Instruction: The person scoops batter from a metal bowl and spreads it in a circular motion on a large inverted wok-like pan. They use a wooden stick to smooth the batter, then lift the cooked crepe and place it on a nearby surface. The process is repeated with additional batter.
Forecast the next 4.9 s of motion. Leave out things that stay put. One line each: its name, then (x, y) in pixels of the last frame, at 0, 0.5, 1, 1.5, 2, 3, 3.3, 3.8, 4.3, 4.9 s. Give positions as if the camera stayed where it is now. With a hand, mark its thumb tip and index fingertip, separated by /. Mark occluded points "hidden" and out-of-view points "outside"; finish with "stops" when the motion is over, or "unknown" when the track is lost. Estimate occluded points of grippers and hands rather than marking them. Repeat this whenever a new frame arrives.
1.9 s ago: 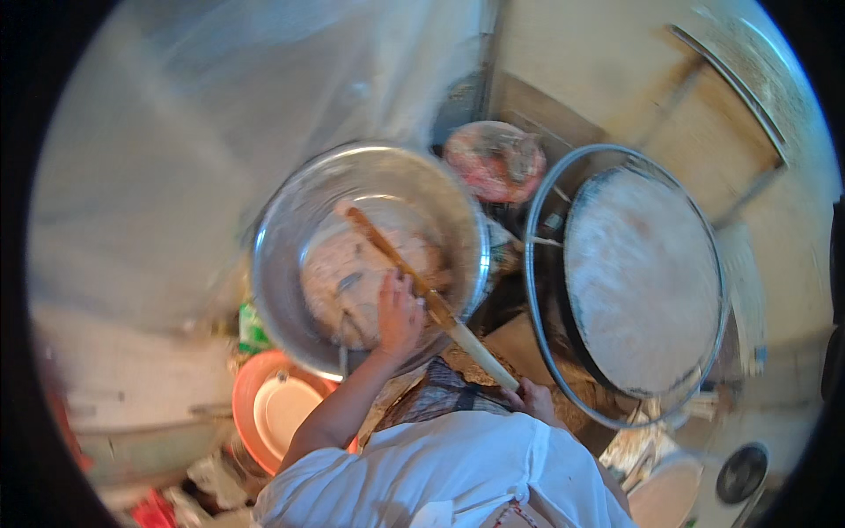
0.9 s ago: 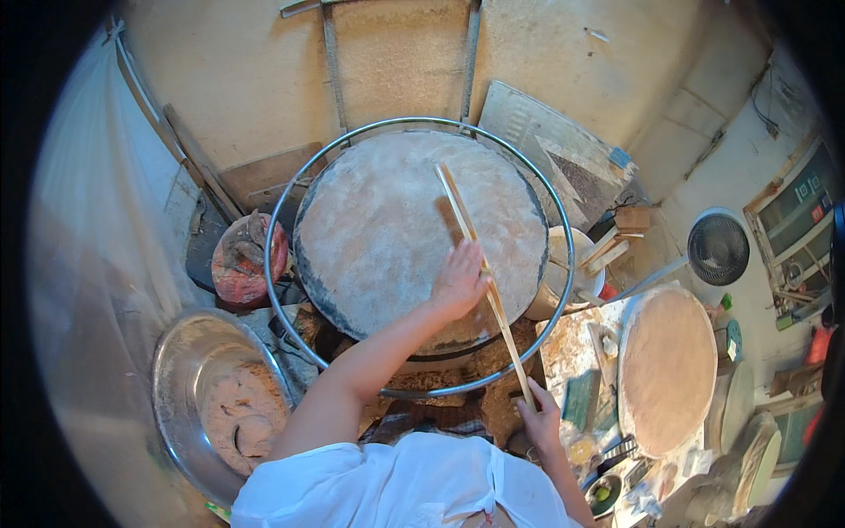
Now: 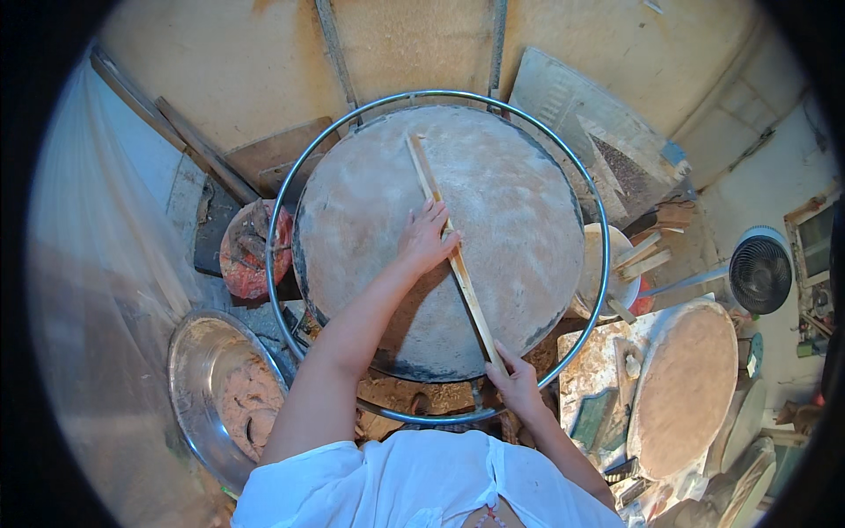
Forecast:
long wooden spreading stick: (456, 255) (464, 306) (416, 282) (400, 282) (377, 326) (403, 369) (482, 383) (447, 393) (453, 388) (452, 402)
left hand: (456, 236)/(444, 211) (472, 309)/(462, 276) (422, 273)/(407, 241) (407, 275)/(390, 244) (393, 322)/(370, 281) (405, 374)/(394, 343) (478, 407)/(482, 382) (442, 404)/(447, 380) (460, 405)/(461, 374) (450, 412)/(453, 383)
right hand: (488, 370)/(497, 345) (488, 433)/(499, 411) (466, 395)/(474, 374) (463, 387)/(464, 370) (440, 424)/(433, 410) (466, 461)/(470, 443) (497, 494)/(507, 479) (483, 493)/(494, 476) stops

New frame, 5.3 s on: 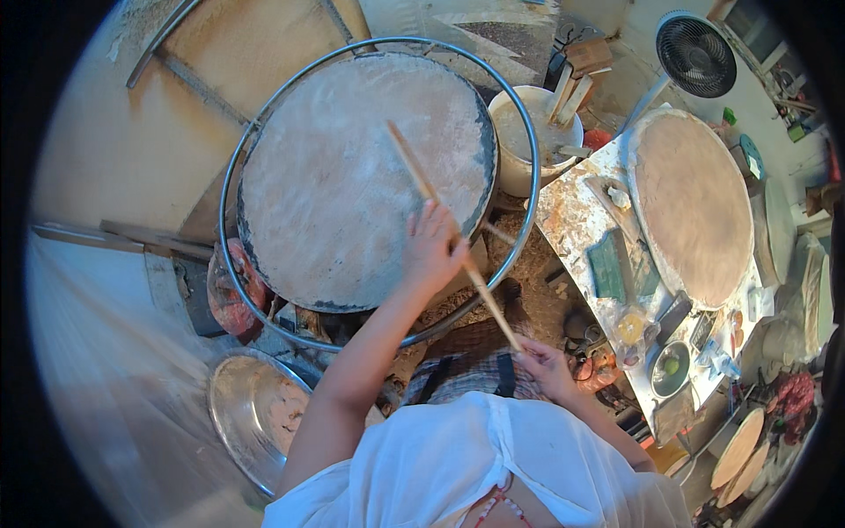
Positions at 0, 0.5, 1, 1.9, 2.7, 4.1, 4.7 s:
long wooden spreading stick: (454, 238) (430, 259) (416, 191) (446, 238) (446, 214) (594, 138) (594, 138)
left hand: (461, 242)/(446, 214) (438, 275)/(417, 245) (407, 176)/(393, 163) (434, 257)/(412, 231) (440, 221)/(413, 193) (451, 355)/(456, 360) (429, 368)/(442, 373)
right hand: (516, 357)/(512, 339) (517, 366)/(518, 344) (483, 282)/(481, 266) (537, 336)/(553, 332) (529, 320)/(524, 291) (645, 194)/(628, 196) (590, 286)/(610, 264)

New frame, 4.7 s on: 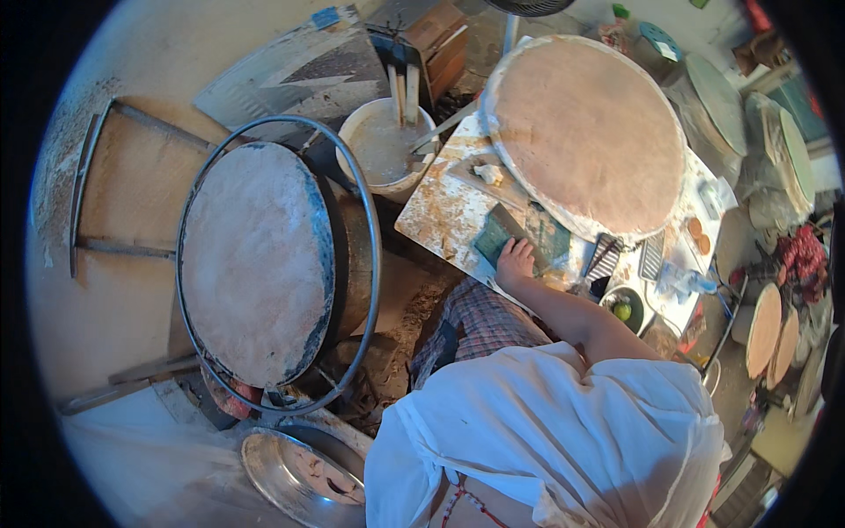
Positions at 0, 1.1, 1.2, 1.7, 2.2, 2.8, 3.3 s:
round rotating griddle with metal ring: (260, 265) (263, 271) (267, 269) (283, 260) (253, 276) (261, 274) (252, 284)
green flat scraper: (503, 239) (344, 252) (328, 244) (323, 255) (309, 266) (314, 274) (316, 273)
left hand: (382, 398)/(398, 395) (281, 406)/(299, 401) (267, 402)/(283, 399) (225, 381)/(235, 383) (387, 381)/(404, 383) (284, 429)/(299, 417) (351, 394)/(372, 390)
right hand: (501, 267)/(514, 237) (371, 259)/(384, 232) (356, 251)/(371, 213) (346, 261)/(368, 212) (328, 276)/(326, 222) (331, 275)/(317, 224) (332, 273)/(316, 222)

